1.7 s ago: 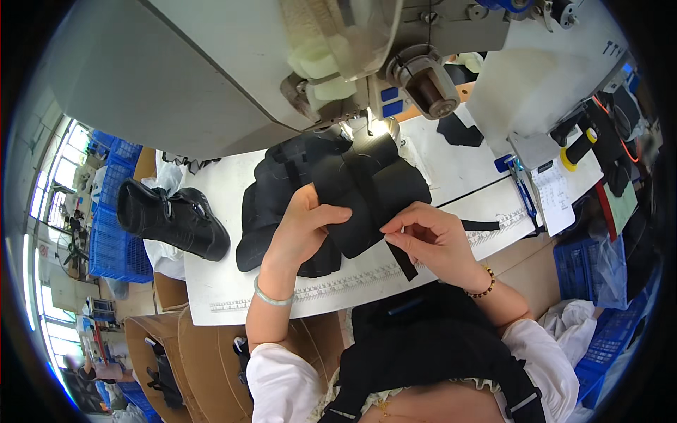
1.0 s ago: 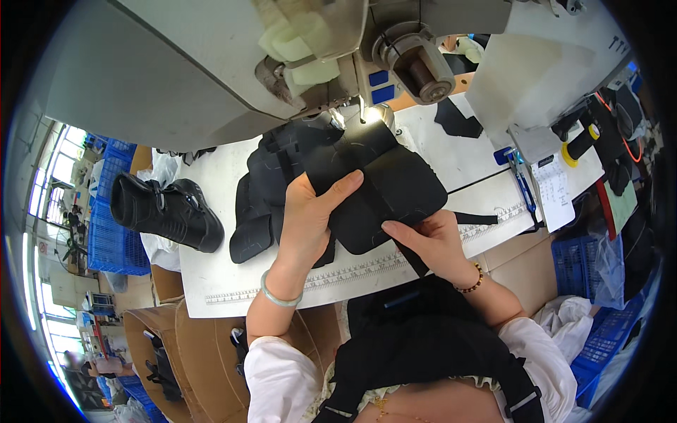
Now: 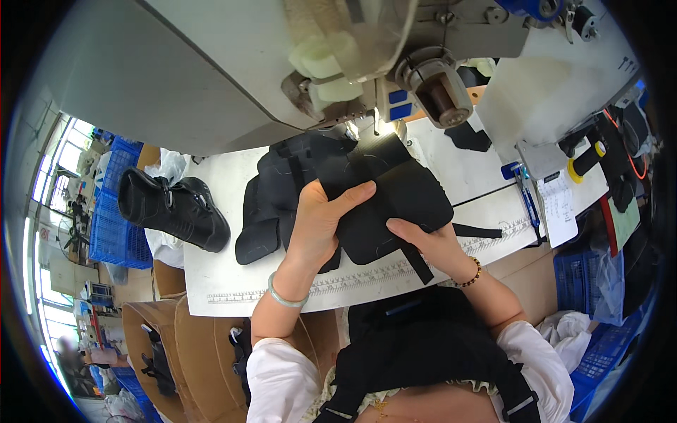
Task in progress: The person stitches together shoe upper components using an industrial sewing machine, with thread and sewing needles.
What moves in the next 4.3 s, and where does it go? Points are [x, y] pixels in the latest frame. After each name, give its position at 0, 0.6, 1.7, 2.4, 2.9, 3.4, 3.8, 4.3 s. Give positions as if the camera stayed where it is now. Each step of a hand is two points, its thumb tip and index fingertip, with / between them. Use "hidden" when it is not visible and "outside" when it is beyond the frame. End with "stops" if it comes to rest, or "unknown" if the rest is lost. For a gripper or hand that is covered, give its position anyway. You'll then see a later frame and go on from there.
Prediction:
black shoe upper panel: [383, 197] [380, 195] [381, 184] [378, 184] [374, 179] [380, 171] [388, 164] [378, 160]
black webbing strap: [385, 211] [382, 209] [387, 198] [384, 193] [379, 188] [378, 183] [373, 190] [367, 183]
left hand: [372, 186]/[370, 174] [368, 181]/[368, 176] [360, 149]/[361, 154] [356, 144]/[359, 140] [359, 156]/[359, 142] [350, 168]/[329, 147] [363, 205]/[372, 183] [361, 193]/[361, 179]
right hand: [390, 226]/[388, 197] [388, 234]/[389, 197] [383, 205]/[379, 176] [381, 202]/[379, 177] [377, 191]/[377, 182] [380, 201]/[376, 188] [394, 226]/[395, 211] [386, 200]/[384, 183]

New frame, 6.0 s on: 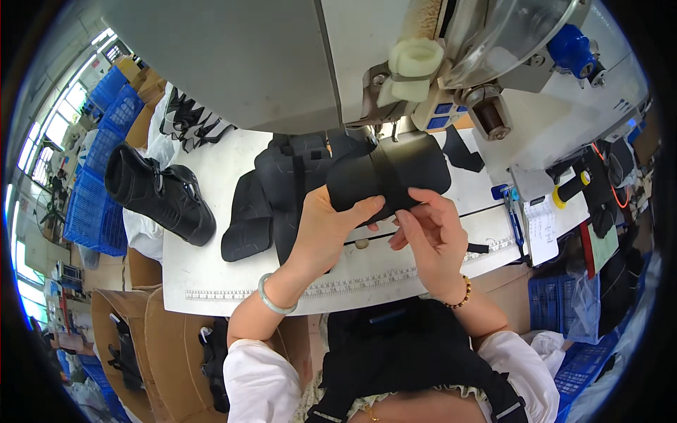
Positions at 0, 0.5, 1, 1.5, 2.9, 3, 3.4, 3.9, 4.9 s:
left hand: [380, 199]/[380, 194] [378, 198]/[381, 195] [379, 196]/[383, 196] [366, 198]/[375, 196] [379, 200]/[382, 192] [380, 200]/[383, 193] [384, 200]/[385, 194] [384, 200]/[383, 197] [371, 171]/[370, 169]
right hand: [404, 219]/[403, 200] [397, 228]/[398, 197] [394, 229]/[396, 201] [390, 232]/[397, 197] [398, 229]/[395, 196] [398, 228]/[396, 195] [400, 225]/[397, 194] [425, 225]/[414, 210] [407, 212]/[401, 207]

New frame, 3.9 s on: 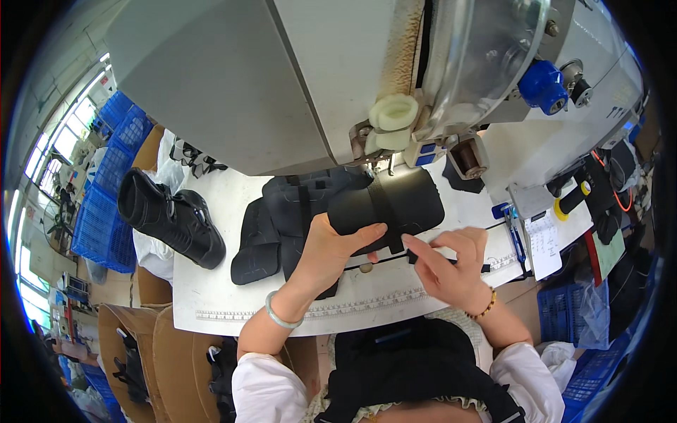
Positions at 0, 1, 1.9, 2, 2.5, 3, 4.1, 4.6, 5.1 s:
black shoe upper panel: [385, 207] [382, 211] [384, 200] [385, 199] [381, 195] stops
left hand: [384, 227]/[383, 224] [371, 200]/[370, 198] [366, 190]/[367, 190] [367, 190]/[367, 190] [367, 196]/[368, 185] [369, 195]/[370, 182] [368, 194]/[371, 188] [371, 194]/[369, 188] [371, 190]/[368, 177]
right hand: [424, 248]/[412, 236] [407, 238]/[400, 234] [407, 228]/[390, 216] [407, 228]/[389, 215] [394, 218]/[385, 210] [406, 246]/[394, 211] [403, 228]/[389, 215] [404, 217]/[392, 205] [397, 217]/[388, 212]

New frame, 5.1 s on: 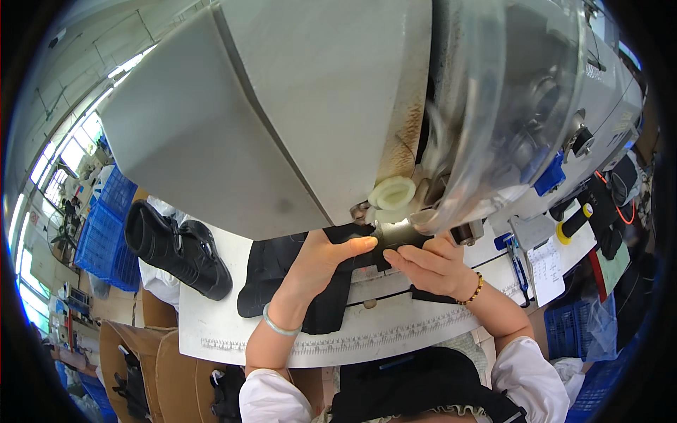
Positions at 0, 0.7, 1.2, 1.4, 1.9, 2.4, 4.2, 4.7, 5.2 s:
black shoe upper panel: [381, 238] [366, 240] [366, 240] [368, 239] [364, 238] [343, 244] [351, 249] stops
black webbing strap: [380, 245] [375, 240] [374, 239] [378, 239] [374, 238] [322, 237] hidden hidden hidden
left hand: [372, 235]/[370, 221] [355, 227]/[363, 227] [354, 223]/[366, 229] [361, 224]/[368, 231] [357, 220]/[359, 227] [406, 301]/[408, 316] [369, 225]/[359, 226] [360, 233]/[358, 224] [354, 224]/[354, 214]
right hand: [398, 258]/[389, 256] [395, 253]/[383, 239] [390, 251]/[381, 239] [393, 250]/[386, 236] [390, 251]/[380, 236] [410, 244]/[408, 226] [640, 102]/[634, 98] unknown

